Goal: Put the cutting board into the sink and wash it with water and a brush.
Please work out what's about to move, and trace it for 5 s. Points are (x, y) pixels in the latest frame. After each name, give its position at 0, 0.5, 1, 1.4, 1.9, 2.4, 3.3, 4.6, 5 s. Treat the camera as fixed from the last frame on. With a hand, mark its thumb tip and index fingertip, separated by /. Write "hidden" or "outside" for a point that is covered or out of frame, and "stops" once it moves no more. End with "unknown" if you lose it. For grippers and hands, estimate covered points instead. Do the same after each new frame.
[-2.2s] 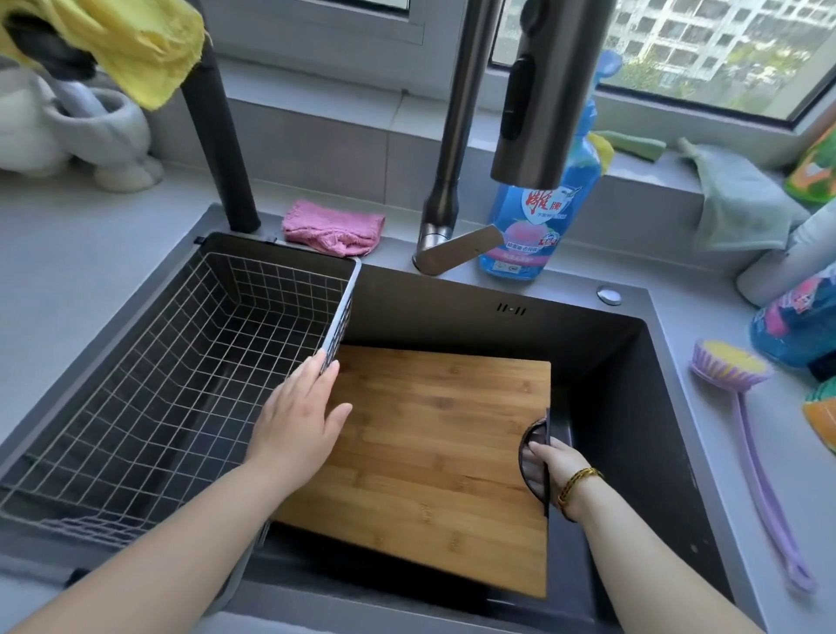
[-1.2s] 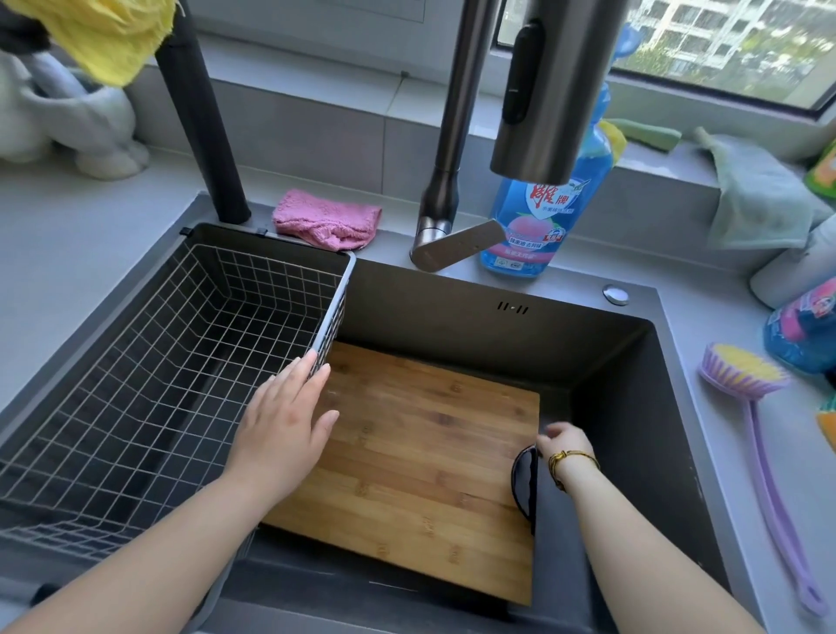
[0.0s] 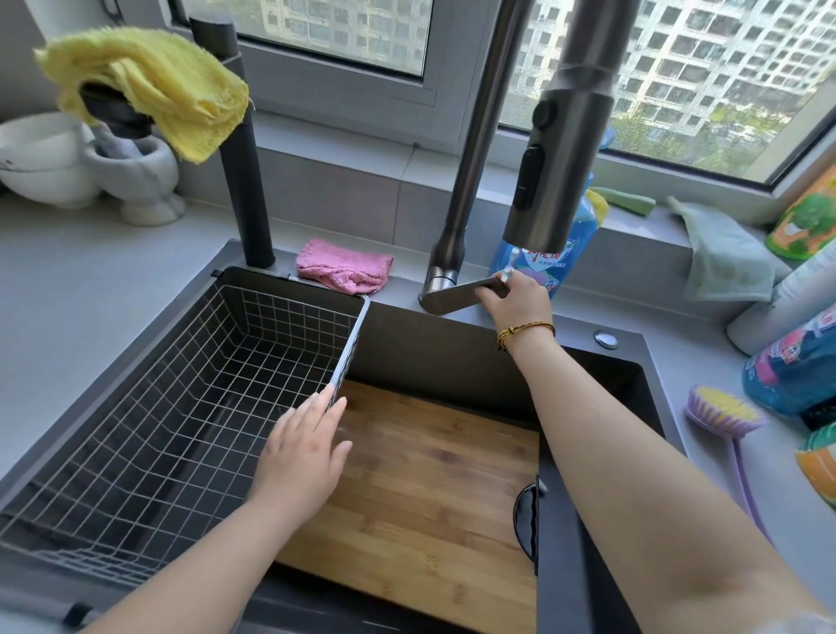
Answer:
purple dish brush with yellow bristles: (737, 451) (737, 451) (737, 451) (737, 451) (738, 476) (547, 448) (484, 452) (488, 474) (589, 426)
left hand: (352, 421)/(344, 373) (350, 421)/(342, 373) (351, 422)/(343, 375) (363, 434)/(358, 383) (365, 433)/(359, 383) (367, 415)/(357, 364) (360, 410)/(353, 363) (357, 405)/(354, 363) (376, 350)/(391, 321)
right hand: (480, 281)/(489, 276) (479, 280)/(491, 276) (507, 306)/(519, 292) (692, 453)/(711, 433) (730, 508)/(735, 491) (548, 464)/(537, 477) (491, 457)/(482, 490) (501, 476)/(497, 518) (583, 444)/(567, 475)

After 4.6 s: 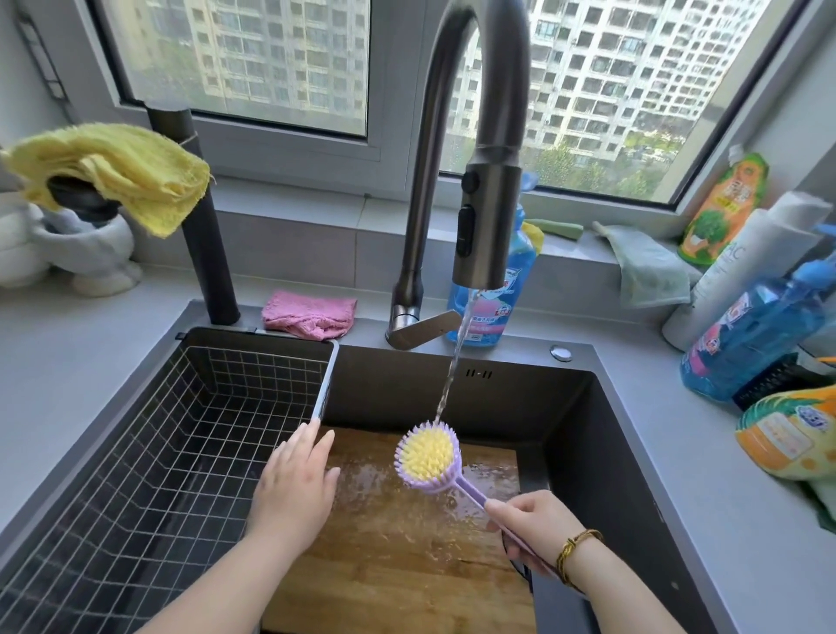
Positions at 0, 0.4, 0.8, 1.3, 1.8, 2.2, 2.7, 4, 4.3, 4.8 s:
wooden cutting board with black handle: (408, 536) (408, 536) (408, 536) (408, 536) (408, 536) (408, 536) (408, 536) (408, 536) (408, 536) (424, 526)
purple dish brush with yellow bristles: (468, 490) (544, 432) (557, 280) (564, 247) (558, 251) (549, 252) (554, 251) (717, 508) (739, 515) (724, 510)
left hand: (338, 446)/(330, 405) (351, 390)/(362, 360) unknown
right hand: (483, 494)/(484, 536) (551, 452)/(542, 482) (547, 304)/(535, 324) (547, 278)/(535, 294) (538, 284)/(526, 295) (528, 282)/(517, 295) (535, 287)/(521, 298) (709, 543)/(689, 532) (704, 542)/(695, 540) (695, 548)/(677, 542)

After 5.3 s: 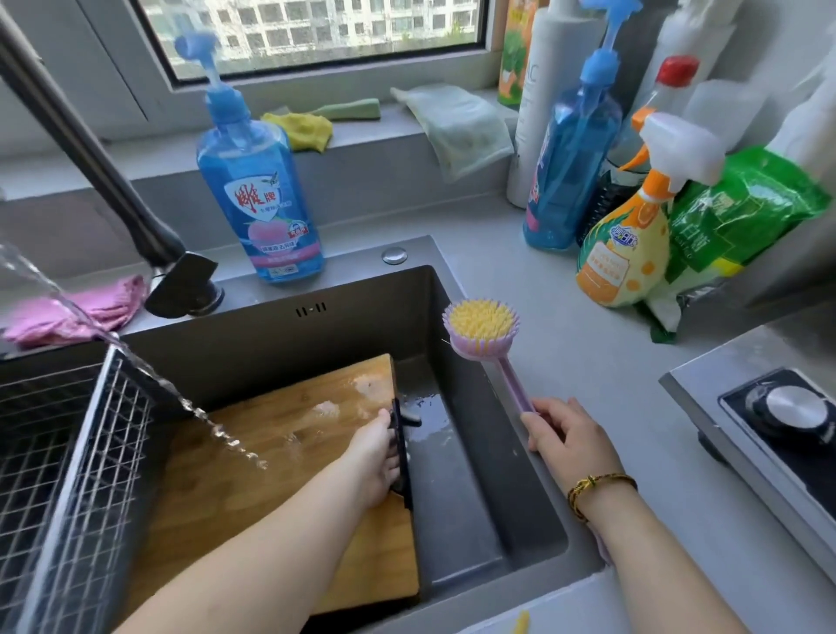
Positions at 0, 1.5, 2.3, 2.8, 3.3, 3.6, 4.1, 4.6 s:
wooden cutting board with black handle: (274, 484) (244, 426) (302, 449) (340, 454) (344, 461) (350, 465) (330, 467) (340, 437)
purple dish brush with yellow bristles: (509, 378) (493, 393) (475, 395) (330, 395) (288, 400) (304, 414) (309, 501) (268, 544)
left hand: (389, 412)/(411, 433) outside (76, 444)/(62, 448) (169, 381)/(179, 390) (163, 380)/(178, 391) (162, 396)/(177, 402) (156, 416)/(170, 414) (173, 389)/(183, 392)
right hand: (523, 406)/(512, 409) (507, 423)/(505, 438) (490, 429)/(490, 439) (350, 422)/(328, 400) (306, 416)/(299, 387) (318, 429)/(316, 405) (307, 516)/(302, 487) (283, 557)/(282, 531)

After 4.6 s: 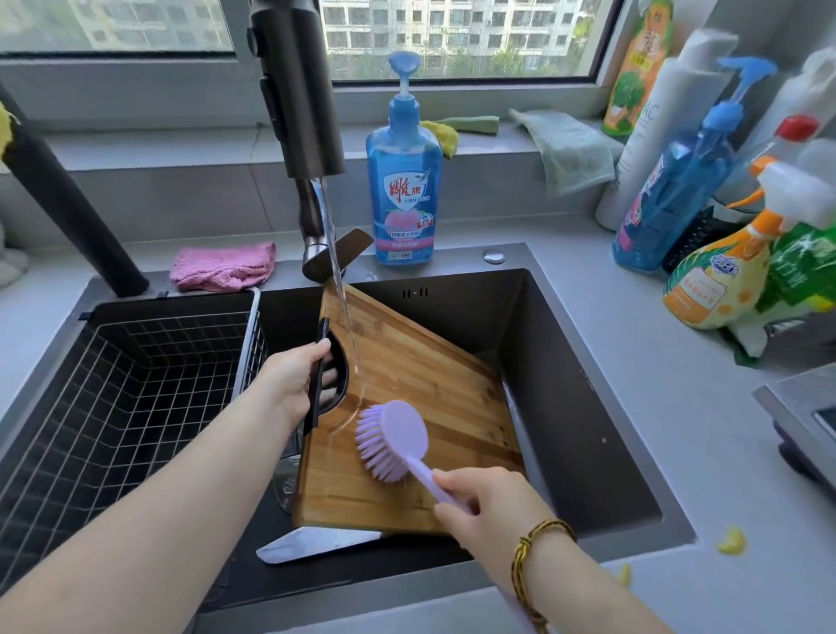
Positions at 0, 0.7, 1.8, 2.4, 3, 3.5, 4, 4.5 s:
wooden cutting board with black handle: (402, 418) (407, 422) (426, 439) (418, 445) (418, 441) (417, 444) (415, 447) (417, 436)
purple dish brush with yellow bristles: (422, 472) (401, 510) (440, 350) (431, 350) (420, 342) (449, 356) (451, 379) (456, 476)
left hand: (333, 341)/(348, 343) (327, 348)/(343, 352) (345, 368)/(354, 365) (339, 375)/(354, 375) (341, 374)/(353, 372) (337, 377)/(345, 372) (331, 383)/(336, 378) (335, 374)/(353, 373)
right hand: (440, 482)/(428, 466) (421, 531)/(386, 490) (436, 358)/(435, 346) (427, 356)/(424, 347) (418, 347)/(414, 334) (444, 360)/(444, 351) (453, 383)/(450, 373) (458, 479)/(442, 463)

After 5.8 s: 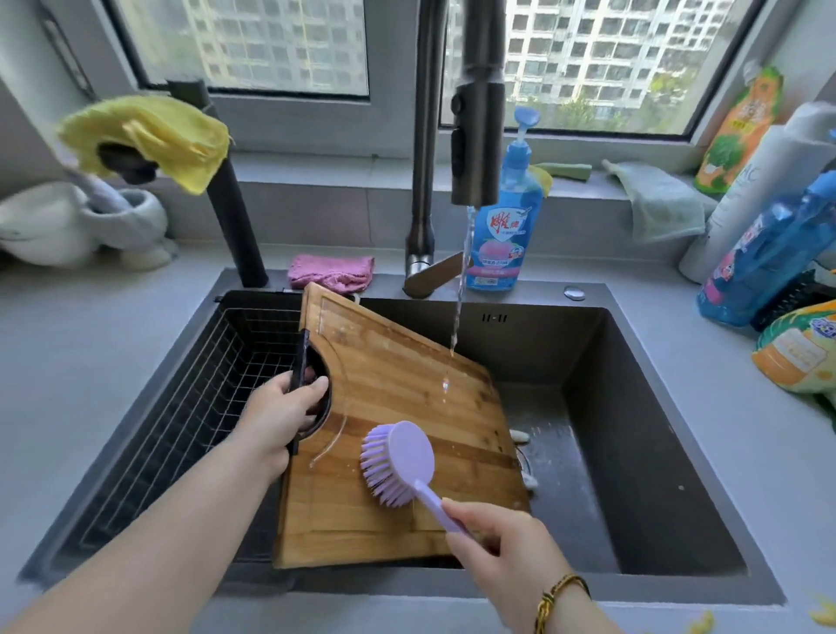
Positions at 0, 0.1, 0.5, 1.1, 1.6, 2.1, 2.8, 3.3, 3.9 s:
wooden cutting board with black handle: (392, 431) (368, 432) (332, 424) (376, 418) (379, 411) (376, 415) (372, 417) (379, 413) (380, 420)
purple dish brush with yellow bristles: (428, 497) (396, 499) (339, 495) (455, 425) (331, 365) (346, 396) (487, 446) (504, 356) (534, 407)
left hand: (328, 375)/(332, 377) (300, 377)/(302, 378) (249, 382)/(253, 379) (251, 388)/(237, 369) (249, 386)/(235, 371) (248, 382)/(234, 365) (257, 377)/(244, 356) stops
right hand: (439, 524)/(426, 525) (415, 528)/(400, 535) (373, 522)/(344, 510) (469, 454)/(451, 430) (366, 383)/(338, 360) (375, 414)/(348, 380) (505, 470)/(490, 449) (505, 365)/(499, 355) (539, 418)/(530, 404)

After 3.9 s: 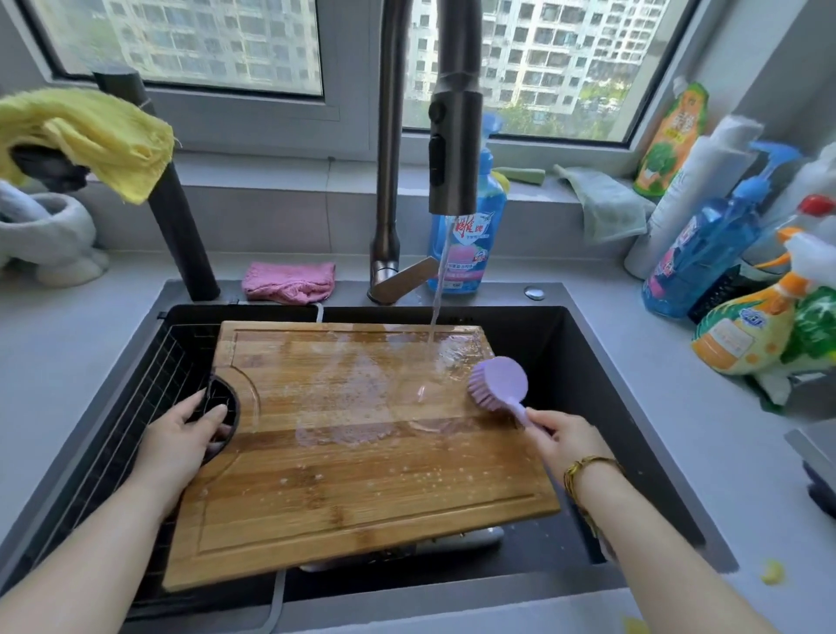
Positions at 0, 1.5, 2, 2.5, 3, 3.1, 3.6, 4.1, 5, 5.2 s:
wooden cutting board with black handle: (359, 434) (352, 434) (363, 430) (370, 431) (428, 424) (437, 429) (453, 430) (458, 417) (455, 429) (451, 430)
purple dish brush with yellow bristles: (520, 412) (666, 381) (686, 386) stops
left hand: (228, 402)/(207, 382) (218, 402)/(205, 396) (228, 402)/(210, 391) (241, 404)/(238, 390) (315, 389)/(323, 370) (329, 399)/(336, 384) (349, 413)/(365, 394) (403, 406)/(438, 360) (409, 441)/(439, 406) (416, 437)/(439, 380)
right hand: (520, 421)/(510, 406) (672, 399)/(667, 403) (599, 357)/(601, 362) (511, 399)/(508, 393) (564, 405)/(566, 401) (579, 405)/(578, 401) (589, 401)/(595, 395) (484, 363)/(502, 356) (400, 318)/(419, 289) (409, 340)/(417, 300)

